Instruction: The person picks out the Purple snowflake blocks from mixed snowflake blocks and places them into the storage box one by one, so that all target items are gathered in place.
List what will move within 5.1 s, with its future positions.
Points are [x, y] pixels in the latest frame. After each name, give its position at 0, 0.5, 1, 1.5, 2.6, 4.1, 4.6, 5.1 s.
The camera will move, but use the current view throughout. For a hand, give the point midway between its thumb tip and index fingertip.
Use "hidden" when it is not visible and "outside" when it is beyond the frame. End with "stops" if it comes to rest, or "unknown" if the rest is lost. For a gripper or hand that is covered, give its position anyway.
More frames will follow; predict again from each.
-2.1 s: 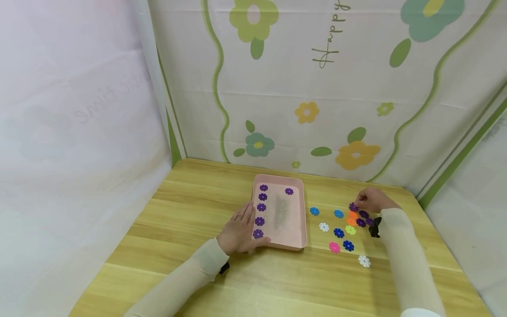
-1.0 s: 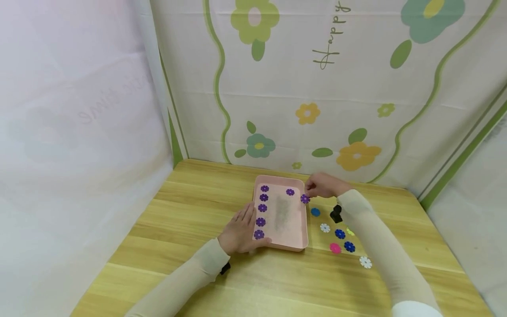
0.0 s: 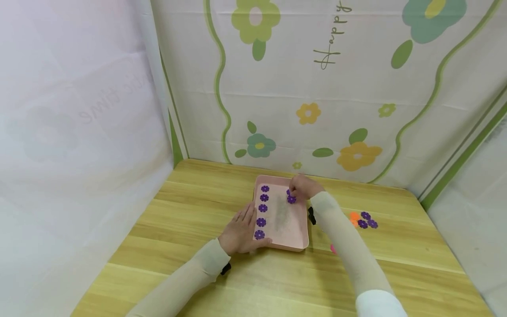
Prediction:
purple snowflake block: [373, 224] [373, 224] [373, 224] hidden [372, 222] [357, 214] [324, 205] [297, 202]
right hand: [296, 194] [293, 196] [304, 193] [346, 196] [375, 226] [359, 216] [325, 205] [298, 202]

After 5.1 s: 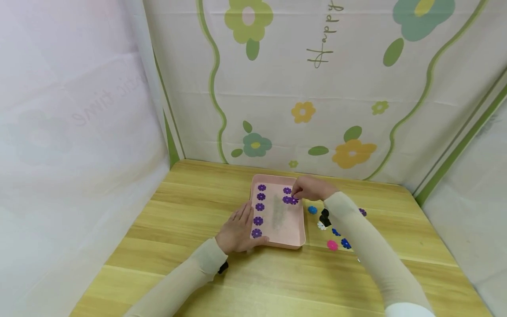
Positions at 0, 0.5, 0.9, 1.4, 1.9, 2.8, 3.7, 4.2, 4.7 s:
purple snowflake block: [293, 200] [287, 207] stops
purple snowflake block: [362, 212] [362, 212] [362, 212] [362, 212] [362, 212] [362, 212] [361, 213] [362, 213] [348, 208]
right hand: [294, 200] [286, 205] [287, 207] [298, 203] [339, 205] [365, 213] [365, 217] [368, 214] [351, 208]

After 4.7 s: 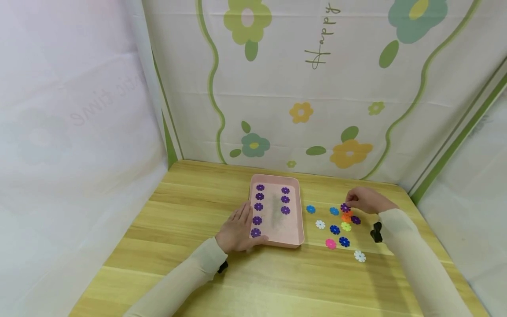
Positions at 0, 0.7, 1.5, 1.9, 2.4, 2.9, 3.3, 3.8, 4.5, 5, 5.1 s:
purple snowflake block: [345, 207] [308, 207] [288, 216] [285, 222] stops
right hand: [348, 207] [310, 206] [288, 215] [285, 219] [289, 214] [322, 208] [349, 212] [361, 219] [357, 223] stops

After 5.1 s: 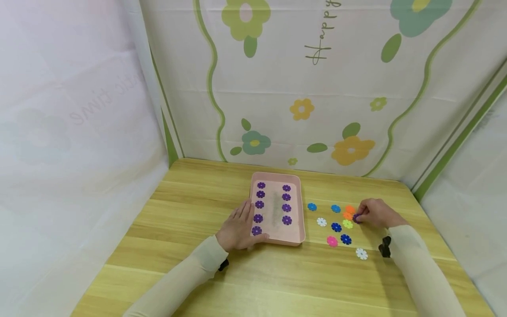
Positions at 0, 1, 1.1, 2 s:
purple snowflake block: [356, 217] [326, 217] [321, 217] [290, 227]
right hand: [361, 221] [331, 215] [326, 215] [293, 224]

